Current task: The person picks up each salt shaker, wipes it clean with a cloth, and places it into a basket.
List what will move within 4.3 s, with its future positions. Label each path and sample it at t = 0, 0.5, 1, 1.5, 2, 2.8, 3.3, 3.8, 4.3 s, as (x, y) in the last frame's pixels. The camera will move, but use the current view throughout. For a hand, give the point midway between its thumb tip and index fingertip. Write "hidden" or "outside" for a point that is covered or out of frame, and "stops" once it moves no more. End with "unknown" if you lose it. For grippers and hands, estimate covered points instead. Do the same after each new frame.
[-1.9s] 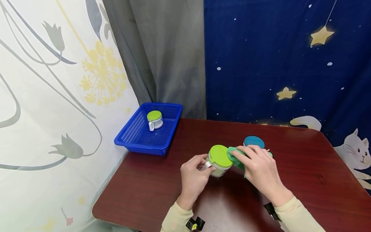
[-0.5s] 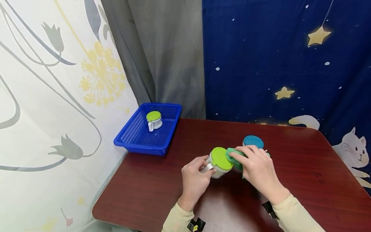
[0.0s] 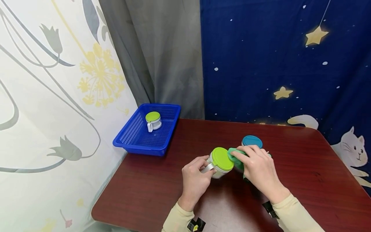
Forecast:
green cleaning cloth: (237, 159) (227, 159) (225, 159) (233, 161) (234, 160) (224, 159) (225, 159) (234, 155) (233, 154)
right hand: (235, 155) (227, 160) (224, 163) (231, 158) (233, 156) (224, 161) (223, 164) (233, 154) (233, 153)

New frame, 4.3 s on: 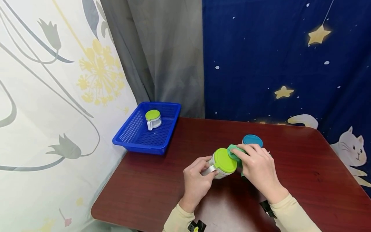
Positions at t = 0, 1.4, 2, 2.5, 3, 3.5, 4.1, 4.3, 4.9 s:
green cleaning cloth: (235, 154) (229, 156) (235, 153) (231, 155) (223, 158) (224, 156) (234, 159) (234, 159) (226, 160)
right hand: (234, 153) (228, 159) (232, 153) (230, 155) (222, 161) (223, 159) (232, 154) (231, 155) (226, 163)

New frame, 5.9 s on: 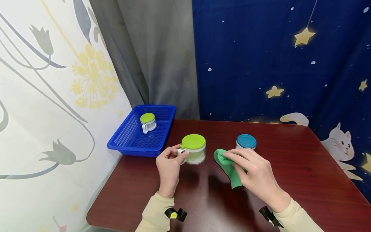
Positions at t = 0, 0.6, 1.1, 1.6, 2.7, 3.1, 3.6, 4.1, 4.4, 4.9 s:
green-lidded salt shaker: (193, 149) (180, 132) (168, 120) (160, 114) (162, 119) (161, 122) (161, 124) (160, 126) stops
green cleaning cloth: (228, 167) (236, 172) (242, 174) (245, 177) (249, 182) stops
left hand: (182, 153) (169, 134) (158, 120) (151, 114) (152, 118) (152, 121) (152, 122) (151, 129) (150, 132) (149, 127)
right hand: (226, 159) (234, 163) (239, 165) (242, 167) (246, 171) (243, 172) stops

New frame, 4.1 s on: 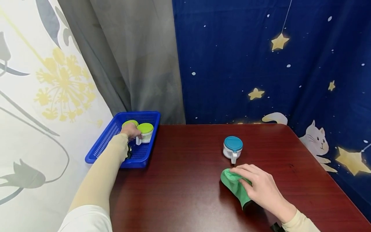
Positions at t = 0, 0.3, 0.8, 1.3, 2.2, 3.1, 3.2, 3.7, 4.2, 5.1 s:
green cleaning cloth: (235, 186) (235, 186) (236, 185) (239, 180) (243, 174) (248, 168) (250, 168) (257, 169) (258, 171) (256, 175)
left hand: (135, 137) (135, 140) (133, 134) (131, 128) (159, 134) (211, 147) (216, 149) (229, 156) (233, 157) (226, 155)
right hand: (232, 176) (232, 176) (232, 175) (236, 170) (241, 163) (247, 158) (248, 158) (255, 159) (257, 161) (254, 164)

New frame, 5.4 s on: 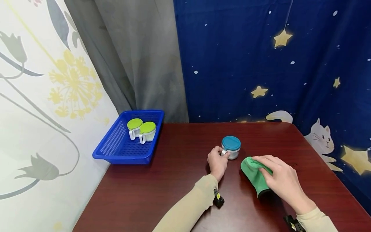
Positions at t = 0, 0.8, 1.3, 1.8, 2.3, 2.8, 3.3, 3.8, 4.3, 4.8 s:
blue-lidded salt shaker: (231, 148) (227, 149) (226, 150) (222, 153) (220, 154) (222, 151) (215, 147) (214, 148) (211, 152) (209, 153)
green cleaning cloth: (256, 175) (253, 175) (252, 176) (249, 175) (241, 170) (230, 167) (227, 175) (225, 176) (225, 166) (224, 163)
left hand: (225, 153) (220, 150) (219, 154) (215, 157) (214, 158) (214, 157) (207, 154) (206, 158) (205, 161) (203, 162)
right hand: (254, 164) (251, 164) (250, 165) (248, 164) (237, 159) (227, 158) (222, 167) (222, 167) (224, 156) (223, 153)

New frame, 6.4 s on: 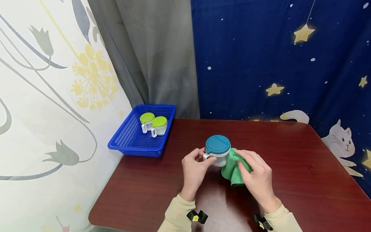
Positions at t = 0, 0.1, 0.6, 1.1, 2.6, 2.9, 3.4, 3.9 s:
blue-lidded salt shaker: (218, 151) (217, 150) (218, 153) (215, 153) (215, 157) stops
left hand: (209, 159) (208, 159) (208, 161) (205, 160) (202, 162) (201, 160) (200, 161) (198, 161)
right hand: (234, 157) (235, 155) (235, 148) (233, 150) (232, 156) (232, 154) (232, 152) (228, 158)

